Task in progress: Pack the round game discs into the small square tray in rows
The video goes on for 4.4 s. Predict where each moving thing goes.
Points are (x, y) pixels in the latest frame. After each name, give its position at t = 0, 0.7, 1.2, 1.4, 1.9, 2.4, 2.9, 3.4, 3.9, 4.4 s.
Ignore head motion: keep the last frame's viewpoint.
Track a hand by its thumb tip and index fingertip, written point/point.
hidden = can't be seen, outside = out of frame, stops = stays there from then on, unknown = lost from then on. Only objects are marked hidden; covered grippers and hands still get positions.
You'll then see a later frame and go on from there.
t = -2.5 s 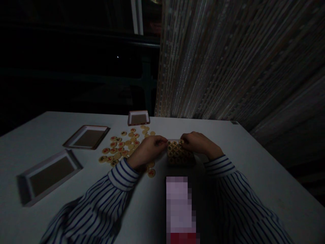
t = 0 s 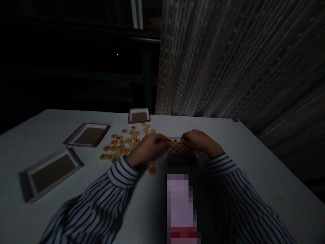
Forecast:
left hand: (169, 142)/(170, 143) (170, 143)/(170, 144) (169, 143)/(170, 144) (170, 143)/(170, 144) (169, 143)/(170, 144) (167, 141)/(168, 142) (165, 139)/(166, 139) (163, 135)/(164, 135) (155, 127)/(155, 127) (144, 127)/(139, 133)
right hand: (184, 141)/(184, 140) (184, 142)/(184, 142) (184, 142)/(183, 143) (184, 142)/(183, 143) (186, 141)/(184, 142) (189, 135)/(188, 135) (189, 132)/(186, 133) (180, 136)/(178, 134) (168, 149)/(166, 141) (163, 153)/(162, 143)

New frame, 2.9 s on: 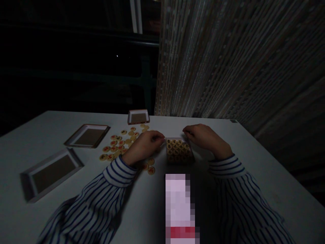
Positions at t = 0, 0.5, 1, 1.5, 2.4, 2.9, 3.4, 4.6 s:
left hand: (164, 139)/(165, 139) (161, 135)/(162, 136) (154, 127)/(154, 128) (143, 127)/(139, 134) (116, 146)/(113, 147) (109, 154)/(114, 148) (112, 162)/(116, 154) (118, 164)/(120, 156)
right hand: (187, 133)/(185, 133) (178, 136)/(177, 135) (166, 149)/(164, 141) (162, 153)/(160, 143) (157, 152)/(156, 137) (151, 161)/(148, 140) (139, 153)/(140, 154) (131, 157)/(130, 155)

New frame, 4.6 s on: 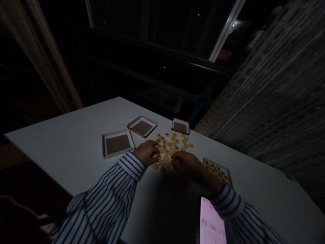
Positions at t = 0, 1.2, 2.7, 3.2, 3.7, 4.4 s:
round wooden game disc with dark character: hidden (170, 152) (198, 149) (212, 143) (222, 146) (227, 153)
left hand: (158, 160)/(160, 154) (173, 156)/(172, 149) (200, 155)/(199, 146) (218, 151)/(213, 141) (230, 149)/(223, 145) (233, 152)/(230, 150)
right hand: (174, 161)/(172, 158) (197, 155)/(194, 151) (232, 153)/(225, 148) (237, 152)/(231, 148) (242, 152)/(237, 147) (240, 156)/(234, 151)

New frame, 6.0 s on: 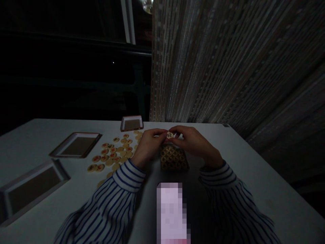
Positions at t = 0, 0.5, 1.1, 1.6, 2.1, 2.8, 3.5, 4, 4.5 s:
round wooden game disc with dark character: (170, 136) (171, 137) (171, 138) (176, 139) (181, 143) (179, 146) stops
left hand: (169, 134)/(169, 133) (170, 135)/(171, 134) (170, 137)/(172, 137) (163, 141)/(164, 138) (160, 144)/(159, 148) (160, 149)/(159, 152) (160, 149)/(159, 152) stops
right hand: (170, 139)/(168, 134) (171, 141)/(168, 135) (172, 142)/(170, 136) (178, 141)/(175, 137) (182, 145)/(180, 145) (181, 147)/(181, 146) stops

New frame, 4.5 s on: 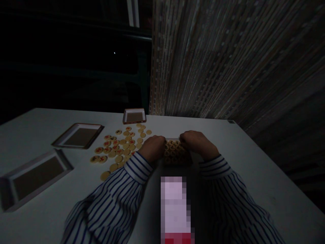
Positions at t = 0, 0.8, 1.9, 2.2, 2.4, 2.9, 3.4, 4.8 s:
left hand: (163, 145)/(163, 147) (164, 146)/(164, 147) (165, 147)/(165, 147) (164, 147)/(165, 147) (165, 146)/(165, 146) (164, 147)/(165, 147) (166, 144)/(166, 145) (181, 158)/(184, 150)
right hand: (183, 141)/(184, 141) (185, 141)/(185, 142) (186, 141)/(186, 141) (187, 141)/(186, 141) (186, 141)/(186, 142) (186, 141)/(186, 141) (189, 143)/(186, 142) (190, 157)/(186, 149)

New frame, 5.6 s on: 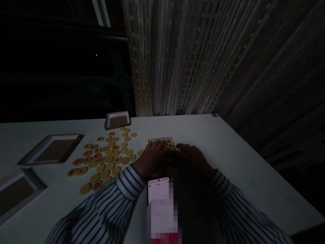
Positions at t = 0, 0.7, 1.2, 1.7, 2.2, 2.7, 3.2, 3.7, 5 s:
left hand: (168, 157)/(170, 152) (168, 158)/(171, 152) (151, 145)/(154, 139) (167, 162)/(172, 155) (170, 163)/(174, 156) (169, 163)/(174, 156) (168, 161)/(172, 154) (147, 141)/(147, 146) (135, 132)/(135, 126)
right hand: (177, 157)/(173, 152) (177, 157)/(173, 152) (181, 160)/(175, 157) (182, 164)/(176, 160) (181, 164)/(174, 159) (181, 164)/(175, 160) (182, 164)/(175, 158) (179, 162)/(176, 160) (186, 149)/(184, 150)

